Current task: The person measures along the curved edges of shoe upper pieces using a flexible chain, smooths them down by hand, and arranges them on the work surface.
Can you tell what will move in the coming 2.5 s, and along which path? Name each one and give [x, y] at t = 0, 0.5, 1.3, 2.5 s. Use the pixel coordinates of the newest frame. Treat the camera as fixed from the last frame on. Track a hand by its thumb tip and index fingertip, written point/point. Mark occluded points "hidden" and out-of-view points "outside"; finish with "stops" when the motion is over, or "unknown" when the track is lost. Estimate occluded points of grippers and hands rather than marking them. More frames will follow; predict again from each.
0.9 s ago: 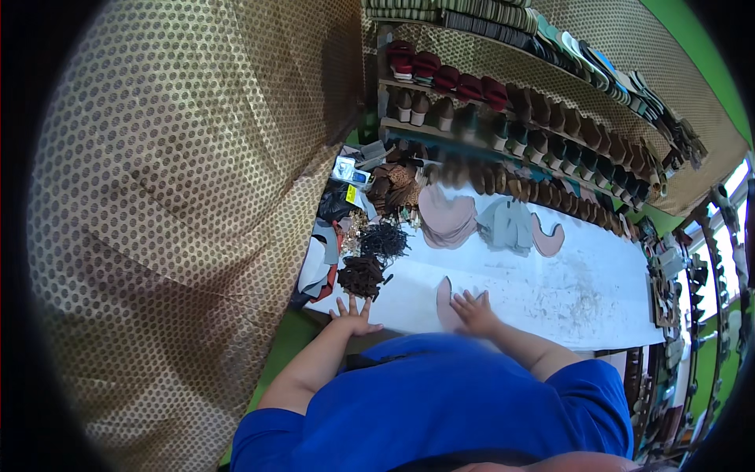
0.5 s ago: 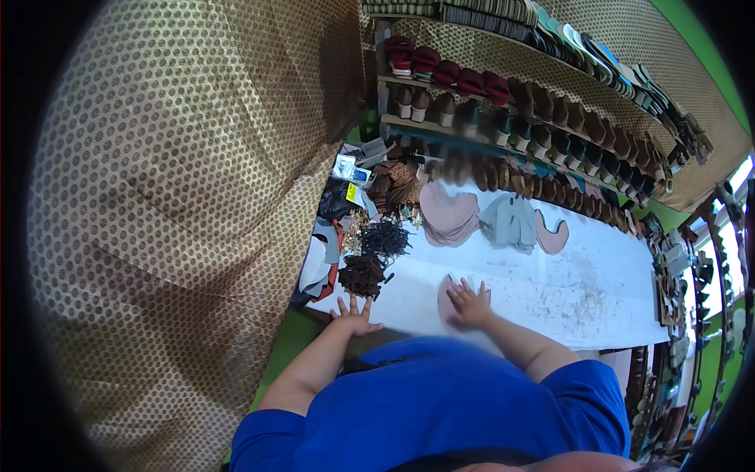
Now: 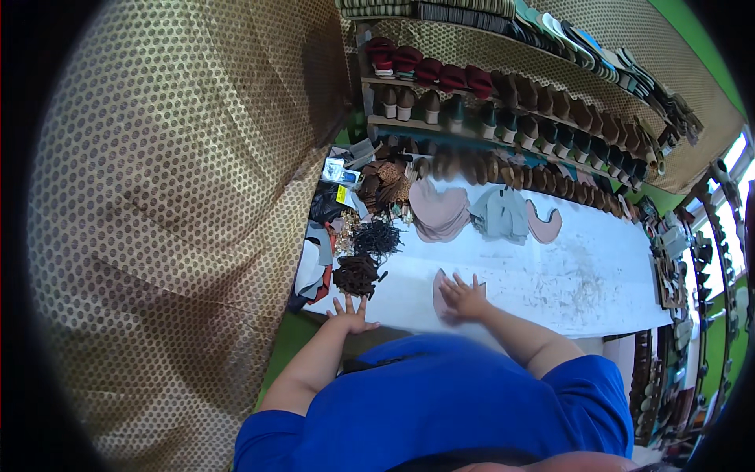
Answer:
pink U-shaped shoe upper piece: [453, 312] [453, 308] [515, 254] [540, 225]
right hand: [445, 310]/[444, 284] [456, 322]/[451, 315] [531, 251]/[529, 247] [532, 237]/[531, 231]

